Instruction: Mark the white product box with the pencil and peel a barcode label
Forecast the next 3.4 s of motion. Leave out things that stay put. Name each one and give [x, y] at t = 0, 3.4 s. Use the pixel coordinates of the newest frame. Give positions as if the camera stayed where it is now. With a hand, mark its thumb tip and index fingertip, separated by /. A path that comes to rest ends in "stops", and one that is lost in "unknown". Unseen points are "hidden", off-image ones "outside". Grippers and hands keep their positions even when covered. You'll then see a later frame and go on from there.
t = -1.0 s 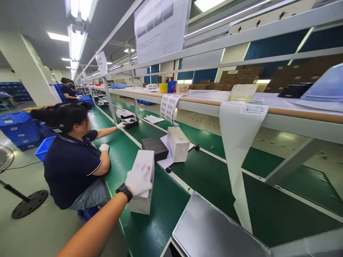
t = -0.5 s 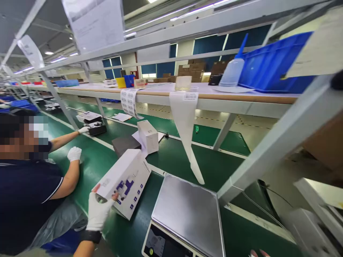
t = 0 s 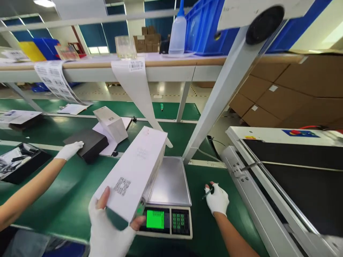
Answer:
green pencil: [207, 193] [201, 107]
right hand: [207, 184]/[208, 182] [170, 101]/[168, 111]

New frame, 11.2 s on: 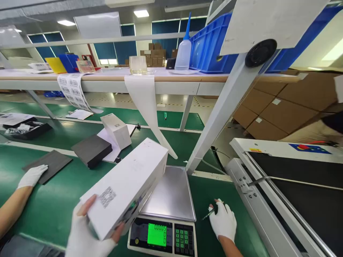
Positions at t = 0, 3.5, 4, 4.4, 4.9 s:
white product box: [128, 187] [166, 178] [165, 177] [161, 168] [155, 154]
green pencil: [210, 213] [181, 123] [182, 121] [198, 125] [161, 104]
right hand: [212, 202]/[213, 198] [165, 130]/[165, 137] [166, 130]/[166, 137] [176, 124]/[175, 131] [154, 81]/[151, 75]

